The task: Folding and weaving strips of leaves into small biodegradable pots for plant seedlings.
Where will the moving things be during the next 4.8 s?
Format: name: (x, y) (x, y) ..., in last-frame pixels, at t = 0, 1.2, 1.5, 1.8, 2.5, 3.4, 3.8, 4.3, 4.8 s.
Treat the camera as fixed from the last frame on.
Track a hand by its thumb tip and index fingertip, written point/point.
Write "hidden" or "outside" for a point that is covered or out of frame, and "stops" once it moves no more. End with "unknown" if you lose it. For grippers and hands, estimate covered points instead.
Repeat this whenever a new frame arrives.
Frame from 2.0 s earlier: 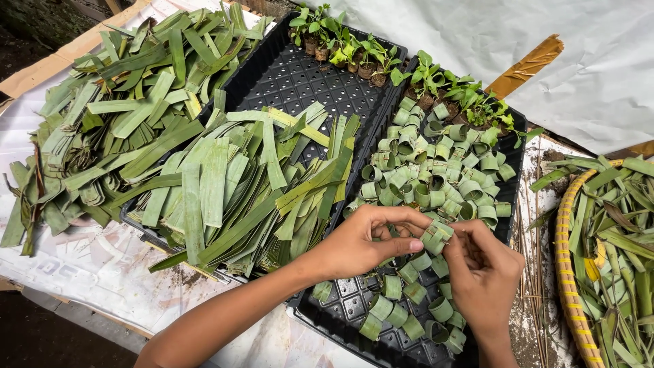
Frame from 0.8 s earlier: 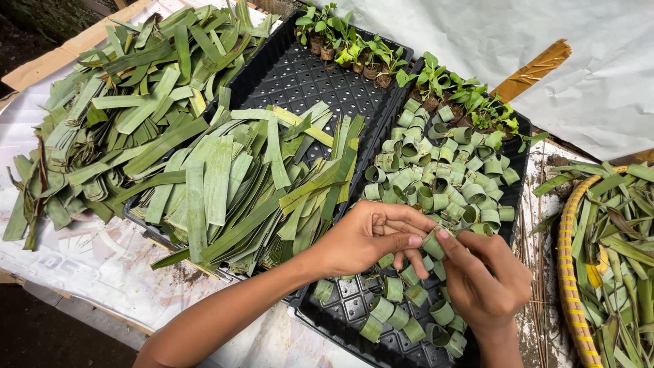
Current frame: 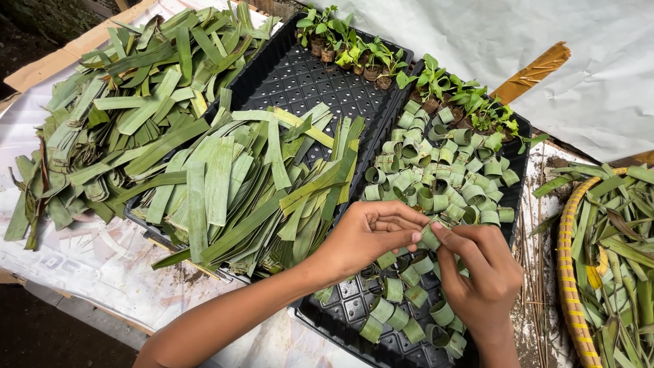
green leaf strip for a pot: hidden hidden hidden hidden hidden hidden hidden (389, 230) (473, 242)
left hand: (422, 237)/(432, 224) (235, 228)/(225, 214) (228, 225)/(222, 225) (215, 204)/(217, 204) (217, 217)/(226, 219) (197, 210)/(202, 202) (202, 202)/(210, 194) (382, 251)/(391, 254) (453, 263)/(450, 265)
right hand: (440, 233)/(442, 234) (421, 262)/(427, 236) (341, 237)/(344, 221) (284, 246)/(277, 222) (274, 252)/(274, 248) (214, 222)/(223, 193) (254, 201)/(247, 185) (401, 244)/(427, 216) (512, 226)/(560, 222)

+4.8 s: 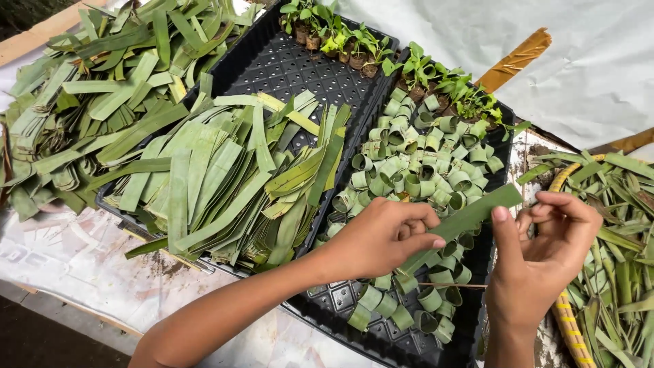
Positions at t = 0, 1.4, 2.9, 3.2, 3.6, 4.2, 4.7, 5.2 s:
green leaf strip for a pot: (462, 223) (416, 209) (445, 240) (446, 248) (432, 208) (425, 189) (425, 198) (415, 196)
thin brown stick: (455, 285) hidden (429, 284) (436, 270) (452, 240) (426, 206) hidden hidden
left hand: (442, 245)/(440, 248) (409, 200)/(430, 192) (435, 242)/(435, 246) (438, 250)/(442, 250) (425, 212)/(427, 214) (413, 196)/(415, 195) (414, 209)/(419, 204) (405, 206)/(413, 205)
right hand: (501, 206)/(548, 199) (404, 247)/(418, 214) (439, 292)/(445, 283) (433, 293)/(439, 289) (469, 253)/(458, 244) (436, 214)/(426, 210) (428, 217)/(418, 229) (425, 215)/(418, 226)

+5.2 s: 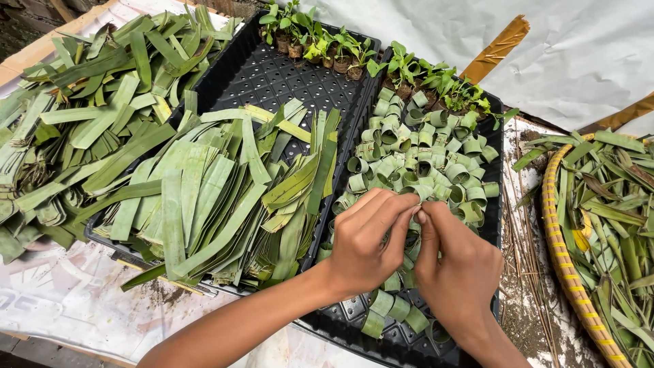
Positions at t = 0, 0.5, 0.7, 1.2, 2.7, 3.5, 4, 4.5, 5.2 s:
green leaf strip for a pot: (417, 195) (421, 202) (437, 201) (433, 224) (444, 220) (438, 221) (442, 224) (440, 221) (226, 193)
thin brown stick: hidden hidden hidden (445, 228) hidden hidden (486, 226) (463, 220) (375, 221)
left hand: (408, 206)/(416, 204) (411, 216)/(423, 215) (423, 213)/(431, 209) (432, 215)/(432, 225) (436, 229)/(446, 212) (437, 238)/(431, 242) (438, 228)/(439, 232) (430, 226)/(433, 228) (215, 203)/(221, 205)
right hand: (428, 213)/(422, 225) (426, 219)/(427, 242) (436, 222)/(433, 240) (452, 235)/(448, 237) (456, 228)/(455, 235) (447, 237)/(446, 252) (471, 233)/(467, 231) (453, 222)/(453, 227) (392, 246)/(392, 244)

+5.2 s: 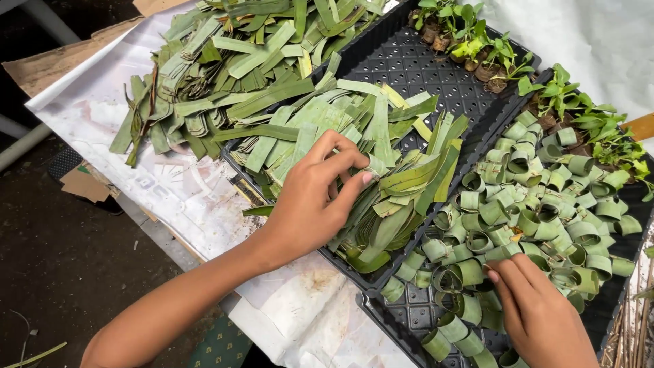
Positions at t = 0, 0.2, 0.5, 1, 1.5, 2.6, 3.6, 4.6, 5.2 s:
green leaf strip for a pot: (374, 167) (361, 155) (454, 221) (488, 271) (482, 270) hidden hidden hidden hidden
green leaf strip for a pot: hidden hidden hidden hidden hidden hidden hidden (439, 169) (611, 266)
thin brown stick: (491, 249) (466, 240) (515, 206) (492, 312) (486, 330) hidden hidden (513, 338) (513, 338)
left hand: (368, 173)/(367, 177) (354, 162)/(357, 161) (445, 224)/(444, 222) (478, 275)/(476, 271) (461, 296)/(469, 282) (312, 179)/(317, 148) (295, 159)/(305, 125) (379, 172)/(394, 139) (522, 257)/(560, 249)
right hand: (492, 280)/(489, 277) (470, 254)/(466, 244) (503, 202)/(490, 192) (502, 322)/(500, 319) (507, 337)/(511, 336) (396, 183)/(394, 179) (344, 148)/(349, 118) (501, 166)/(503, 151) outside/(648, 269)

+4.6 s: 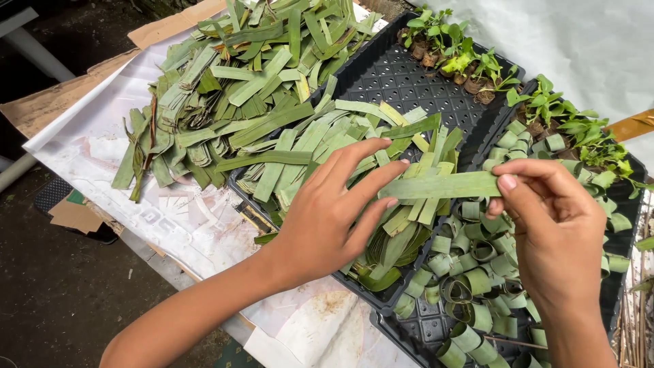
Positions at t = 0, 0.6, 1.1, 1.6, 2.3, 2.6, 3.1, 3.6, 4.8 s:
green leaf strip for a pot: (441, 186) (612, 270) (583, 272) (580, 244) (590, 271) (582, 268) (572, 255) (594, 269) (568, 291)
left hand: (389, 197)/(401, 165) (527, 267)/(564, 257) (597, 266)/(581, 237) (572, 245)/(578, 260) (579, 275)/(600, 278) (571, 266)/(580, 269) (555, 241)/(575, 239) (580, 268)/(586, 269) (565, 294)/(559, 294)
right hand: (501, 182)/(501, 166) outside/(646, 270) (615, 318)/(595, 273) outside (615, 285)/(641, 257) (611, 275)/(633, 256) (558, 282)/(586, 258) (586, 284)/(597, 275) (549, 358)/(531, 340)

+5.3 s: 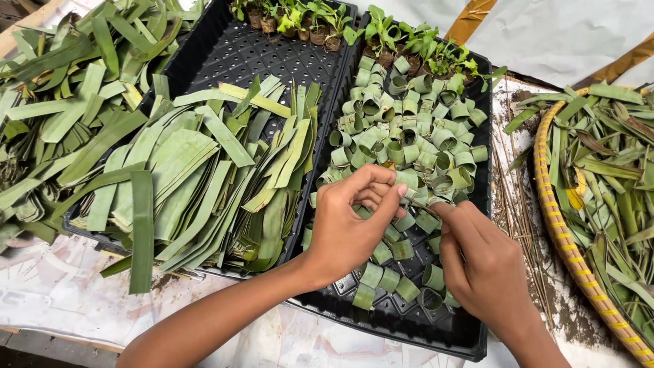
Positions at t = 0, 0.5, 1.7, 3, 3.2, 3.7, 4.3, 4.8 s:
green leaf strip for a pot: (407, 183) (384, 149) (394, 148) (378, 164) (380, 166) (382, 165) (393, 160) (393, 167)
thin brown stick: (422, 206) (381, 166) (396, 157) (383, 165) (386, 168) hidden hidden hidden
left hand: (404, 191)/(401, 192) (380, 160)/(377, 159) (381, 155)/(385, 155) (376, 151)/(383, 159) (377, 152)/(386, 160) (377, 157)/(382, 165) (394, 169)/(398, 159) (391, 176)/(386, 176)
right hand: (453, 226)/(434, 211) (405, 178)/(393, 170) (403, 175)/(402, 166) (401, 180)/(402, 179) (402, 180)/(401, 175) (394, 181)/(397, 185) (402, 173)/(400, 177) (401, 183)/(400, 190)

